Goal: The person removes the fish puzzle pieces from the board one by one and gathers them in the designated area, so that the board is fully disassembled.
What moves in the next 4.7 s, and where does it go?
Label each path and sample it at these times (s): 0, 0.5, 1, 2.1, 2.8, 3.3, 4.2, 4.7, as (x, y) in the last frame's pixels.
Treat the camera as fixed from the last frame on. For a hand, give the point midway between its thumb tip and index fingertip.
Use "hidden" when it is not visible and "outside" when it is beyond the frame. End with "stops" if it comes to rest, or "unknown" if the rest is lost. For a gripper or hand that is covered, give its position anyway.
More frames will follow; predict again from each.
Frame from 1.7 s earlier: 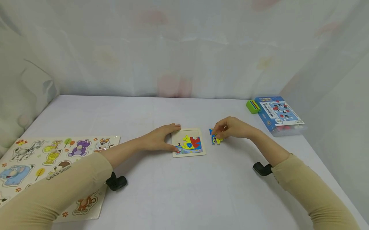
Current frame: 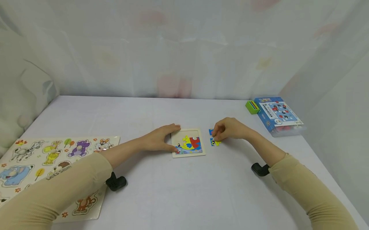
right hand: (211, 138) (204, 132) (191, 134) (184, 142) (184, 141) (184, 141) (184, 137) (184, 136)

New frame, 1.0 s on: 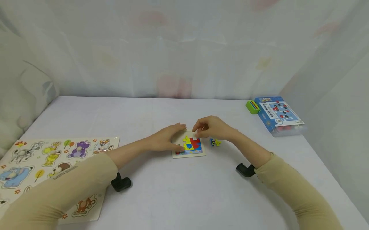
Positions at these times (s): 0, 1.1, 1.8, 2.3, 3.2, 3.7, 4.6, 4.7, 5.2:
yellow fish-body puzzle piece: (187, 142) (187, 142) (187, 141) (187, 141) (188, 140) (188, 141) (189, 139) (190, 138) (200, 134)
right hand: (191, 135) (184, 142) (184, 142) (184, 141) (184, 137) (184, 137) (185, 135) (186, 134) (197, 130)

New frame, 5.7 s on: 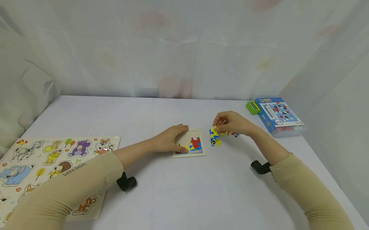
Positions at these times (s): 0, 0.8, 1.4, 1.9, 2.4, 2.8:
yellow fish-body puzzle piece: (214, 133) (228, 136) (226, 141) stops
right hand: (211, 129) (226, 132) (223, 138) stops

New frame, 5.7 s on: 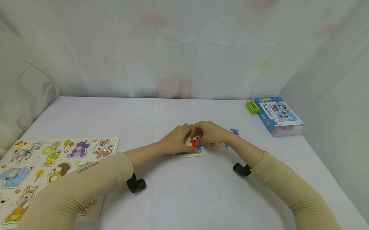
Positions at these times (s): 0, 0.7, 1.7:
red fish-tail puzzle piece: (195, 141) (195, 140) (205, 136)
right hand: (190, 142) (190, 140) (200, 134)

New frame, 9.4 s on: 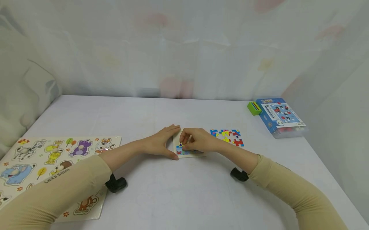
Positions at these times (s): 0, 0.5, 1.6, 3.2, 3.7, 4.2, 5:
light blue corner puzzle piece: (180, 149) (181, 149) (192, 142) (218, 152) stops
right hand: (178, 146) (178, 146) (189, 137) (215, 148) (215, 149) (215, 149) (201, 143)

